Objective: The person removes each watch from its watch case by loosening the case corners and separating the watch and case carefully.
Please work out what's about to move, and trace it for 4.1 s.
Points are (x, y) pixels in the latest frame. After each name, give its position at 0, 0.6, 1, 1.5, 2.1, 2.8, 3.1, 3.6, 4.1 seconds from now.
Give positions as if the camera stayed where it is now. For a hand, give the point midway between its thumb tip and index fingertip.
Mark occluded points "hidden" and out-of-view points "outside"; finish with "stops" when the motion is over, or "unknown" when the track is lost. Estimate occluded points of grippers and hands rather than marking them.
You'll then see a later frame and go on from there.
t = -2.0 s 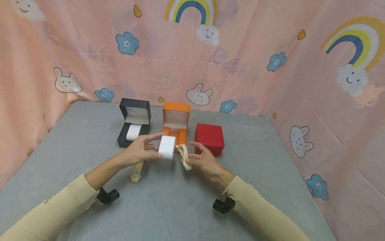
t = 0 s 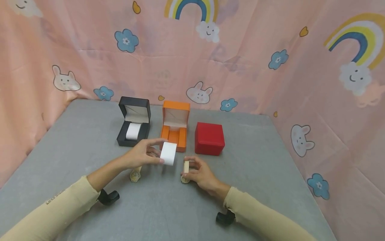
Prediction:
white watch cushion: (168, 153) (168, 152) (168, 150) (168, 148) (169, 144) (171, 137) (171, 136) stops
left hand: (171, 151) (170, 149) (170, 149) (171, 146) (172, 142) (174, 135) (174, 133) stops
right hand: (189, 166) (189, 165) (189, 165) (190, 164) (191, 160) (193, 154) (193, 154) (193, 153) (190, 151)

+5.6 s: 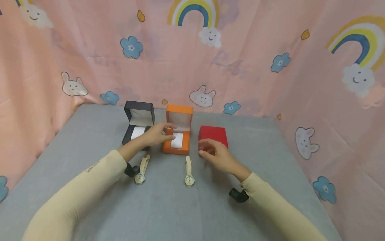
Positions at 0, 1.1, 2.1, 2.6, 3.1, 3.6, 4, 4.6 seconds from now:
left hand: (182, 133) (203, 134) (216, 137) (216, 139) (216, 138) (216, 136) (217, 133) (218, 129)
right hand: (204, 148) (226, 137) (229, 140) (224, 141) (224, 141) (223, 143) stops

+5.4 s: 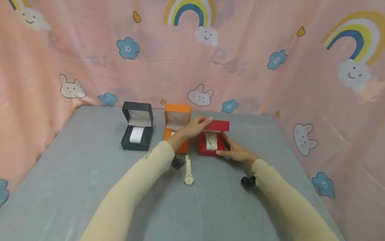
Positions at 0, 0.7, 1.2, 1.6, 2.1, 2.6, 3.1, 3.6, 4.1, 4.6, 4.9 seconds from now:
left hand: (216, 120) (213, 122) (211, 113) (210, 114) (207, 124) (210, 134) (215, 138) stops

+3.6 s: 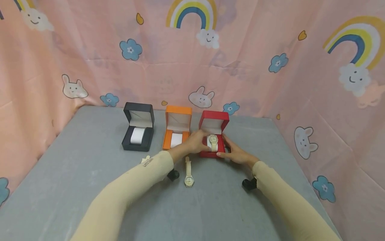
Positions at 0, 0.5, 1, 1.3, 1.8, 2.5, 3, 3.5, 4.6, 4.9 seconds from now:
cream watch with square face: (214, 141) (214, 142) (215, 142) (215, 142) (215, 136) (212, 133) (209, 135) (205, 138) (201, 144) (202, 146)
white watch cushion: (209, 142) (209, 142) (210, 142) (211, 142) (210, 136) (207, 132) (204, 135) (200, 139) (197, 146) (197, 148)
left hand: (216, 142) (216, 141) (217, 142) (218, 141) (216, 135) (213, 131) (211, 133) (205, 136) (202, 142) (203, 145)
right hand: (224, 142) (223, 142) (224, 142) (224, 142) (224, 142) (223, 142) (225, 142) (228, 142) (209, 146) (204, 147)

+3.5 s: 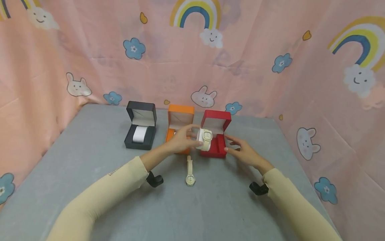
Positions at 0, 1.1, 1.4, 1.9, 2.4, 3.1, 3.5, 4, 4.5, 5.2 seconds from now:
cream watch with square face: (207, 138) (203, 144) (204, 146) (204, 148) (203, 150) (206, 149) (207, 149) (207, 151) (210, 149) (218, 149)
white watch cushion: (202, 139) (199, 145) (199, 147) (198, 149) (197, 152) (198, 149) (198, 150) (198, 151) (199, 149) (197, 146)
left hand: (207, 135) (204, 142) (205, 145) (204, 146) (203, 148) (203, 146) (202, 146) (202, 147) (202, 145) (200, 142)
right hand: (229, 142) (211, 146) (206, 147) (205, 149) (203, 151) (204, 148) (206, 146) (210, 141) (214, 141) (221, 141)

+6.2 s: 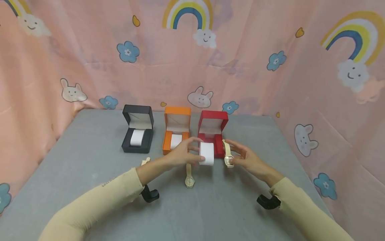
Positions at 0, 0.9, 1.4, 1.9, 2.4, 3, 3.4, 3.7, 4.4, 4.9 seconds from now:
cream watch with square face: (228, 157) (237, 163) (236, 168) (238, 172) (241, 175) (242, 179) stops
white watch cushion: (206, 153) (213, 161) (216, 165) (217, 169) (219, 172) (221, 175) (220, 174) (220, 174) (219, 169) (220, 163)
left hand: (209, 150) (216, 157) (218, 161) (219, 165) (222, 169) (223, 171) (223, 171) (222, 170) (222, 165) (223, 159)
right hand: (230, 150) (238, 155) (238, 160) (240, 165) (243, 168) (244, 172) stops

